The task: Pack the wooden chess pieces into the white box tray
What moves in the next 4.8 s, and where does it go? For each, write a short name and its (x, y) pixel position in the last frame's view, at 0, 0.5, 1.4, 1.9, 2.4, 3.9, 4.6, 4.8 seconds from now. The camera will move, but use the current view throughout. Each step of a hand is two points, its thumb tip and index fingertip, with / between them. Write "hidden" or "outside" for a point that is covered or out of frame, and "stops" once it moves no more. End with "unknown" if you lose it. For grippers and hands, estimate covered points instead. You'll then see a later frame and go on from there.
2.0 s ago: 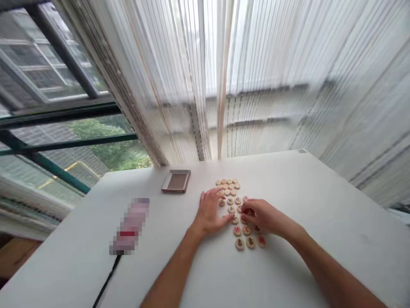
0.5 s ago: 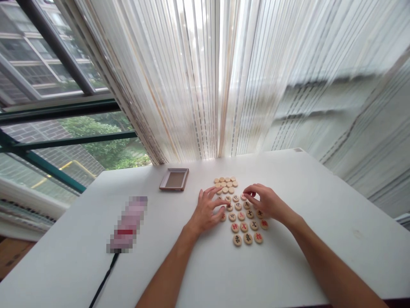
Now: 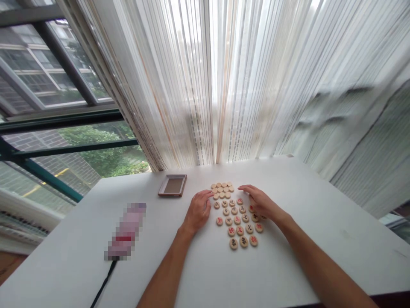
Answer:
round wooden chess piece with black character: (231, 189) (240, 190) (233, 197) (227, 203) stops
left hand: (209, 201)/(216, 194) (208, 200)/(213, 195) (217, 204)/(221, 199) (225, 209)/(229, 204) (225, 209)/(227, 202) (229, 212)/(228, 202) (227, 209)/(227, 200) (227, 210)/(227, 201)
right hand: (250, 196)/(237, 189) (250, 194)/(239, 190) (237, 200)/(234, 198) (229, 208)/(227, 202) (229, 205)/(227, 203) stops

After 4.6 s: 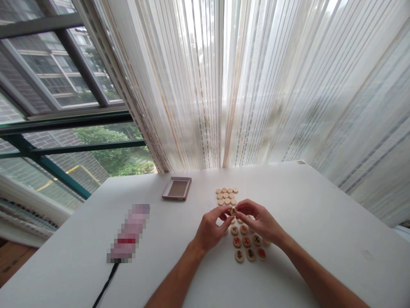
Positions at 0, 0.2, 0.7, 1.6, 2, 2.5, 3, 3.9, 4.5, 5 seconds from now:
left hand: (233, 218)/(233, 208) (233, 219)/(234, 209) (233, 218)/(234, 210) (230, 212)/(231, 211) (233, 217)/(232, 209) (233, 217)/(232, 210) (232, 214)/(232, 211) (230, 213)/(228, 207) (227, 207)/(226, 208) (231, 213)/(232, 211)
right hand: (237, 214)/(235, 211) (236, 214)/(234, 211) (236, 214)/(234, 211) (236, 218)/(232, 213) (236, 217)/(233, 212) (235, 217)/(233, 213) (235, 219)/(231, 213) (236, 218)/(231, 210) (247, 205)/(243, 201) (235, 220)/(231, 213)

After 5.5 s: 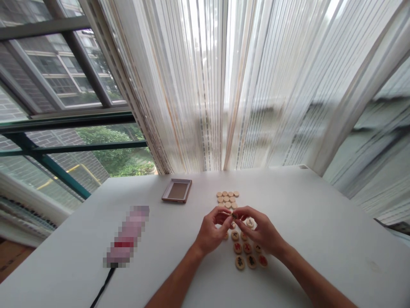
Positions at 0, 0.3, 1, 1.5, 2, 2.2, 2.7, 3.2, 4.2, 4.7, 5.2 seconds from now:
round wooden chess piece with black character: (234, 216) (233, 217) (235, 218) (233, 215) (231, 216) (231, 216) (230, 214) (220, 206) (218, 205) (227, 228) (225, 248)
left hand: (233, 218)/(231, 213) (233, 219)/(232, 214) (236, 222)/(236, 215) (234, 221)/(233, 213) (232, 218)/(235, 214) (234, 220)/(234, 212) (232, 217)/(231, 216) (221, 207)/(222, 203) (222, 209)/(220, 200) (231, 229)/(231, 225) (227, 253)/(226, 249)
right hand: (237, 222)/(234, 216) (236, 221)/(234, 217) (238, 215)/(236, 216) (235, 221)/(233, 214) (235, 222)/(232, 216) (235, 221)/(232, 215) (237, 221)/(233, 215) (246, 208)/(242, 204) (247, 210)/(242, 207) stops

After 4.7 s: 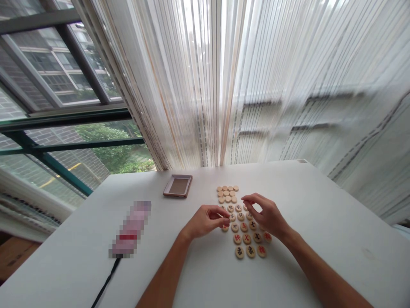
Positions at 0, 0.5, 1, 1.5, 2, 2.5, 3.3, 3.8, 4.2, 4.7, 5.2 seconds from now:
round wooden chess piece with black character: (227, 220) (225, 240) stops
round wooden chess piece with red character: (236, 188) (236, 188) (236, 188) (236, 188) (236, 188) (236, 187) (234, 208) (230, 215) (230, 214) stops
left hand: (231, 221)/(231, 218) (227, 244)/(226, 241) (228, 240)/(223, 238) (229, 240)/(223, 238) (229, 240)/(223, 237) (221, 203)/(218, 210) (234, 216)/(233, 203) (231, 223)/(232, 210) (232, 222)/(229, 213) (229, 219)/(230, 212) (230, 218)/(232, 209)
right hand: (246, 204)/(242, 202) (247, 204)/(241, 202) (247, 203)/(242, 201) (248, 201)/(243, 199) (255, 198)/(243, 191) (235, 189)/(234, 188) (238, 206)/(238, 208) (235, 214)/(234, 214) (234, 215)/(235, 212) (236, 218)/(234, 213) (235, 219)/(231, 209)

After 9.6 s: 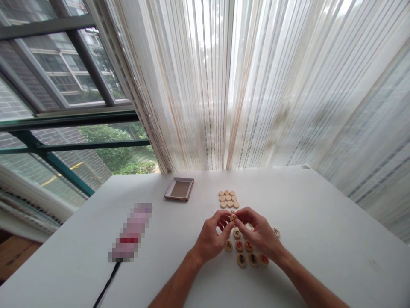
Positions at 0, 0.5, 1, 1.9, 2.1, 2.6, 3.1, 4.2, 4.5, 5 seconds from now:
round wooden chess piece with red character: (233, 218) (234, 220) (235, 221) (227, 218) (227, 218) (222, 211) (226, 215) (232, 219) (233, 218) (232, 223)
left hand: (234, 224)/(234, 216) (234, 225)/(235, 217) (234, 227)/(237, 219) (232, 221)/(228, 217) (231, 220)/(227, 217) (221, 212)/(223, 207) (227, 217)/(228, 210) (232, 223)/(233, 215) (232, 223)/(232, 215) (231, 221)/(228, 219)

